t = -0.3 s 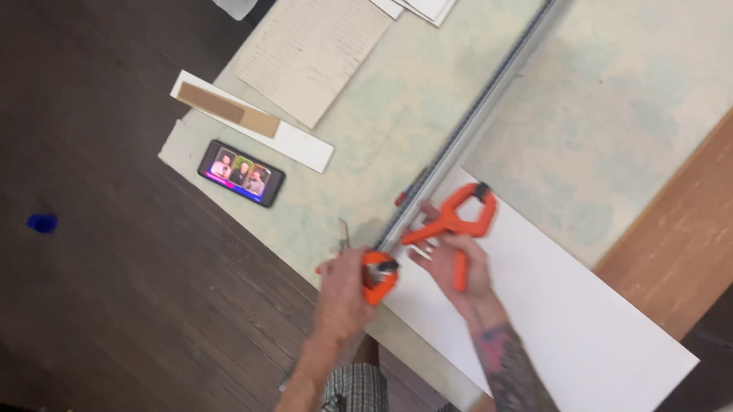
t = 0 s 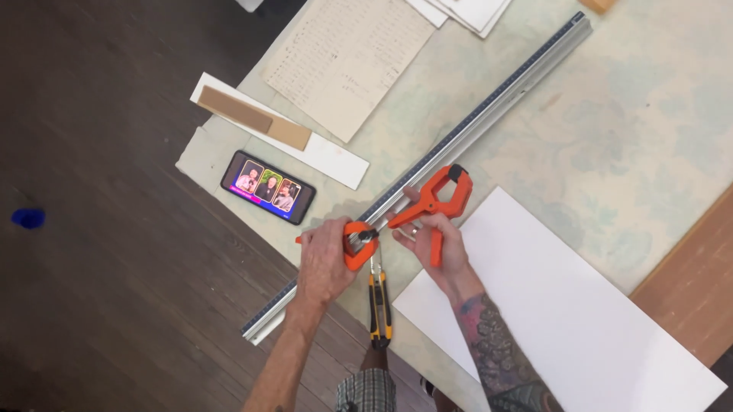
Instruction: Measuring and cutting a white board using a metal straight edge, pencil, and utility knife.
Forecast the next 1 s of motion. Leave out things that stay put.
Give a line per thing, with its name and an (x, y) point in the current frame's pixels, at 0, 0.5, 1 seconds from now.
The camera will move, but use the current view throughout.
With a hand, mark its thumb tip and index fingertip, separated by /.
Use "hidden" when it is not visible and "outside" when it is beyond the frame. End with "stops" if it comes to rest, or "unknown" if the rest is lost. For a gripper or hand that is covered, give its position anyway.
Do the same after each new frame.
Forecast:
long metal straight edge: (418, 177) (435, 139) (435, 139)
orange spring clamp: (349, 246) (359, 216) (396, 125)
orange spring clamp: (435, 205) (469, 177) (441, 105)
left hand: (364, 258)/(355, 223) (365, 233)/(351, 195) (414, 153)/(382, 100)
right hand: (421, 219)/(410, 187) (450, 182)/(449, 175) (450, 131)/(482, 111)

